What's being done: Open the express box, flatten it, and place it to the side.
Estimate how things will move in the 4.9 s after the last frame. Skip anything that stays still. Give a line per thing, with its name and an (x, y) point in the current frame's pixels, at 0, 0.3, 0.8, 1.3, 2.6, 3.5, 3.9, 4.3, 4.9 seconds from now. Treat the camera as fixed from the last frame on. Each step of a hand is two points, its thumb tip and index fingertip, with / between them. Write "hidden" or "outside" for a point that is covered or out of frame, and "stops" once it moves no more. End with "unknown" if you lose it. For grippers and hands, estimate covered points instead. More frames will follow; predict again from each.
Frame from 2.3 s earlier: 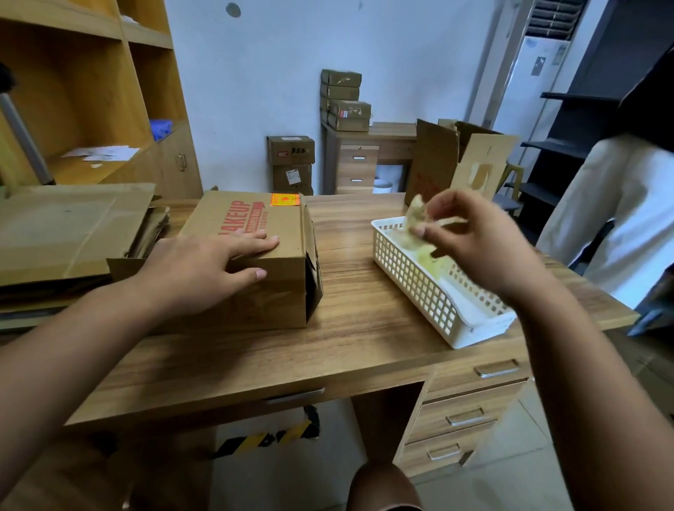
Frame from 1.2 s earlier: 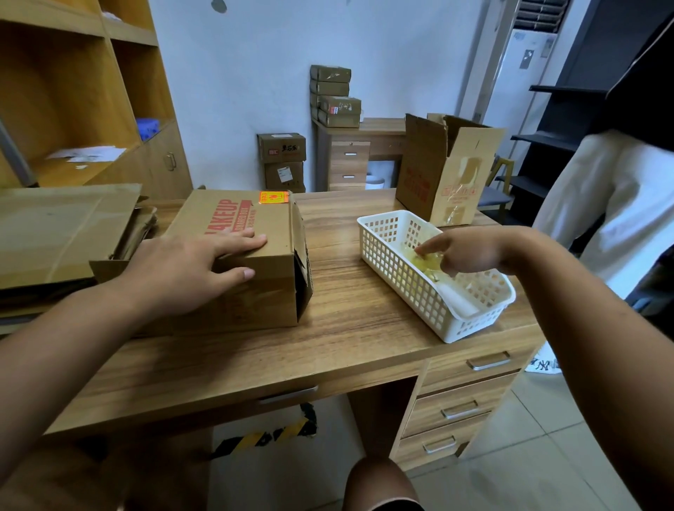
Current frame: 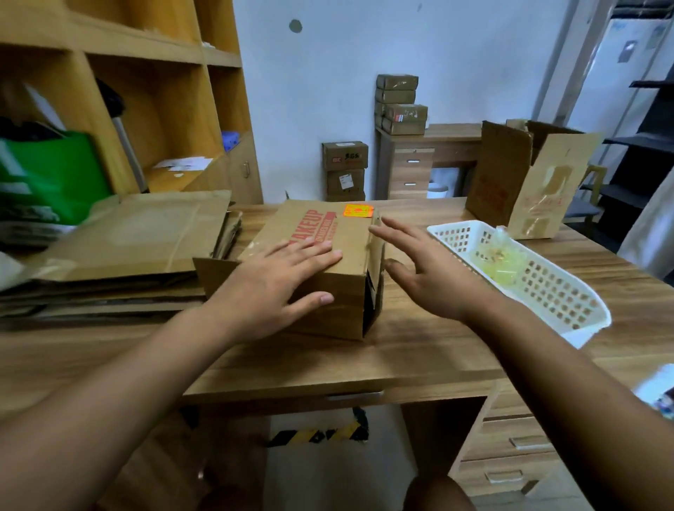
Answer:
MAKEUP cardboard box with orange sticker: (314, 263) (305, 271) (326, 272) (337, 265) (342, 268) (332, 261) (336, 259) stops
left hand: (331, 291)/(342, 244) (308, 287)/(326, 253) (287, 274)/(309, 253) (287, 263)/(298, 235) (312, 315)/(306, 243) (308, 276)/(317, 244) (315, 258)/(323, 239) (317, 257)/(324, 237) (321, 257)/(327, 236)
right hand: (387, 259)/(370, 222) (383, 279)/(342, 243) (377, 297)/(351, 268) (364, 295)/(337, 265) (418, 305)/(390, 245) (422, 269)/(400, 250) (420, 303)/(415, 275) (397, 347)/(385, 312) (389, 332)/(380, 314)

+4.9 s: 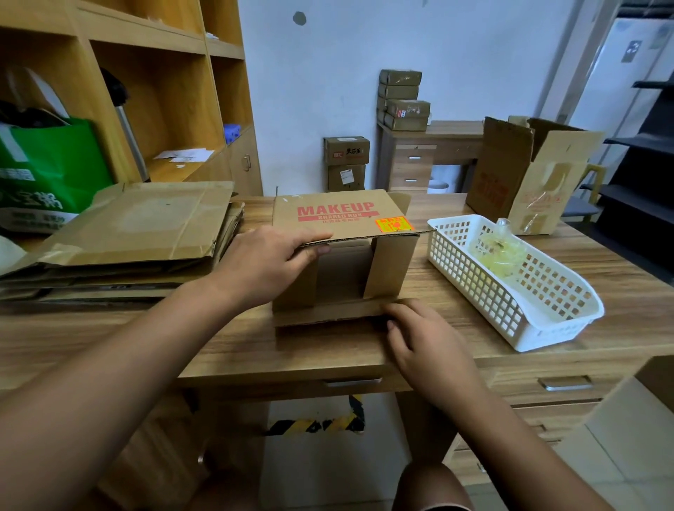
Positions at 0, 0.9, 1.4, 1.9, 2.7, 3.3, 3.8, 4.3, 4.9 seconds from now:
MAKEUP cardboard box with orange sticker: (342, 248) (341, 247) (343, 248) (341, 248) (344, 250) (355, 253) (362, 251) (350, 252) (350, 253)
left hand: (325, 245)/(330, 225) (325, 243)/(330, 225) (327, 250)/(334, 228) (327, 241)/(334, 228) (328, 240)/(336, 228) (355, 271)/(355, 237) (363, 257)/(368, 244) (335, 244)/(346, 236) (334, 265)/(314, 227)
right hand: (389, 320)/(381, 303) (374, 276)/(408, 271) (426, 296)/(414, 293) (367, 298)/(354, 272) (328, 310)/(317, 268) (304, 339)/(284, 297) (444, 236)/(421, 220) (395, 237)/(377, 234) (400, 234)/(410, 214)

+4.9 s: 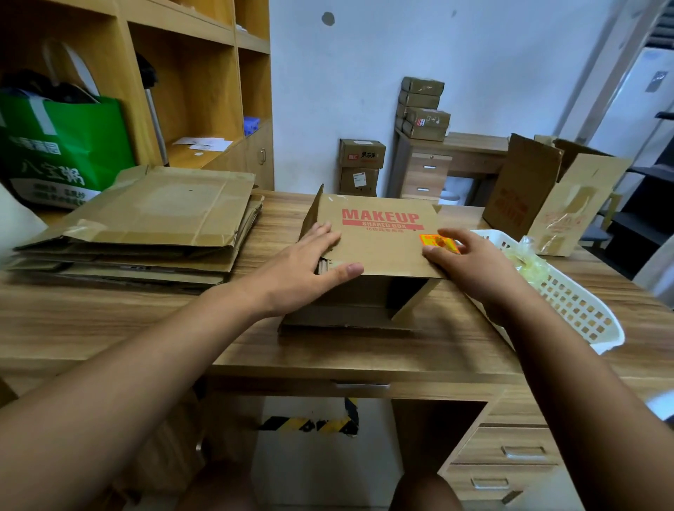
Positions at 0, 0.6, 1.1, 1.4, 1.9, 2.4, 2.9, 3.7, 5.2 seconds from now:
MAKEUP cardboard box with orange sticker: (374, 256) (347, 277) (342, 291) (339, 296) (333, 294) (336, 297) (345, 301) (243, 221) (153, 213)
left hand: (361, 266)/(340, 227) (339, 283)/(336, 261) (317, 307)/(312, 267) (316, 311)/(311, 279) (313, 315)/(311, 280) (299, 305)/(304, 278) (308, 313)/(301, 278) (202, 243)/(202, 203) (130, 221)/(152, 204)
right hand: (426, 242)/(436, 223) (411, 292)/(413, 266) (412, 312)/(407, 278) (390, 306)/(393, 284) (375, 306)/(383, 281) (379, 310)/(401, 283) (392, 311)/(416, 292) (320, 244)/(336, 220) (201, 222)/(206, 207)

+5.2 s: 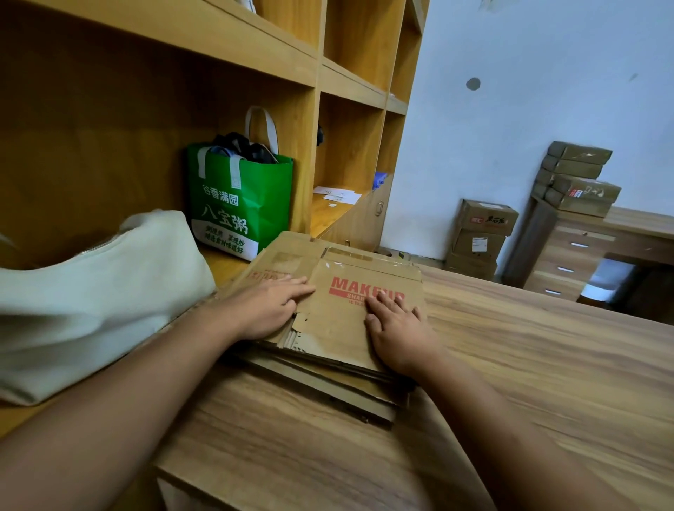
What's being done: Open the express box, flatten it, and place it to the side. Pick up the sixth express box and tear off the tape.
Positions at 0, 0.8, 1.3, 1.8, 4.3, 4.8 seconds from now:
MAKEUP cardboard box with orange sticker: (329, 298) (329, 303) (333, 281) (327, 274) stops
left hand: (297, 296)/(318, 279) (309, 300)/(316, 283) (332, 284)/(338, 266) (549, 445)/(541, 389) unknown
right hand: (369, 311)/(370, 289) (365, 314)/(367, 294) (393, 277)/(388, 271) (581, 412)/(566, 381) unknown

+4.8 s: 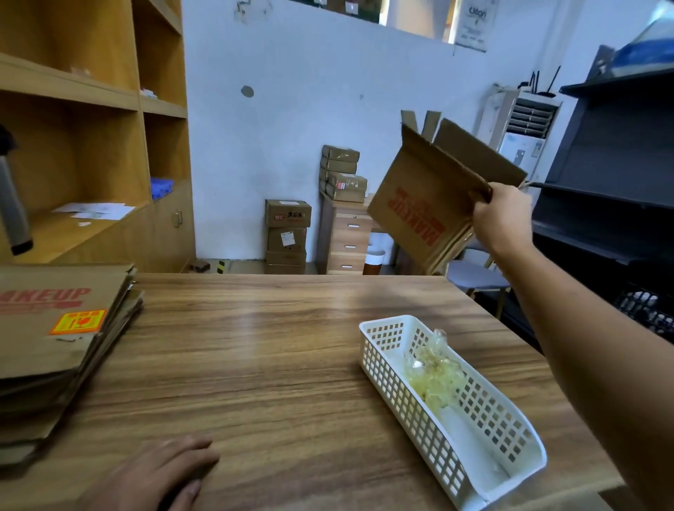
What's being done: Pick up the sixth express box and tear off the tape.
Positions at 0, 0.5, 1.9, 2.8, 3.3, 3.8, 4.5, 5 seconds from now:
MAKEUP cardboard box with clear tape: (442, 195) (325, 220) (208, 410) (227, 395) (201, 432) (220, 420) (221, 421) (217, 416)
left hand: (210, 458)/(223, 435) (185, 484)/(210, 483) (144, 501)/(179, 437) (201, 401)/(222, 345) (206, 394)/(228, 360) (205, 388)/(221, 361) (275, 400)/(295, 357) (273, 418)/(304, 378)
right hand: (483, 195)/(475, 210) (399, 204)/(391, 219) (315, 390)/(307, 355) (323, 299)/(318, 312) (333, 388)/(311, 372) (315, 467)/(301, 427) (310, 460)/(292, 436) (331, 406)/(321, 385)

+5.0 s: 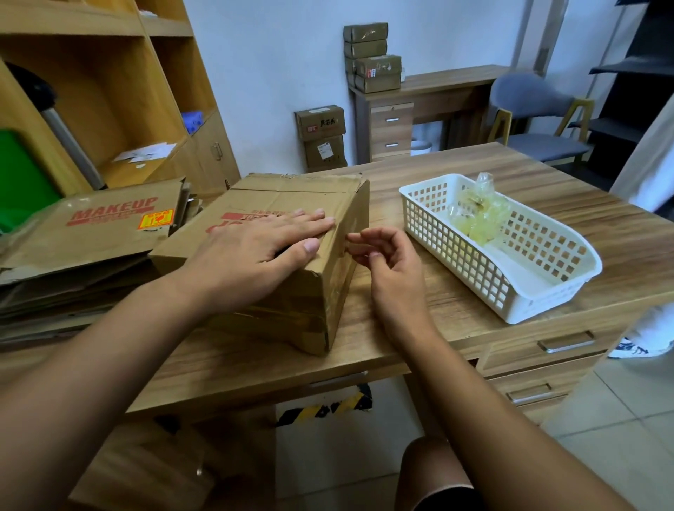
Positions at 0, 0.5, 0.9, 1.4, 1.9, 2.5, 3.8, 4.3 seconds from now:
right hand: (377, 253)/(364, 234) (373, 251)/(359, 240) (368, 251)/(360, 237) (381, 248)/(375, 221) (382, 233)/(371, 215) (382, 234)/(365, 220) (381, 247)/(362, 221) (382, 239)/(364, 219)

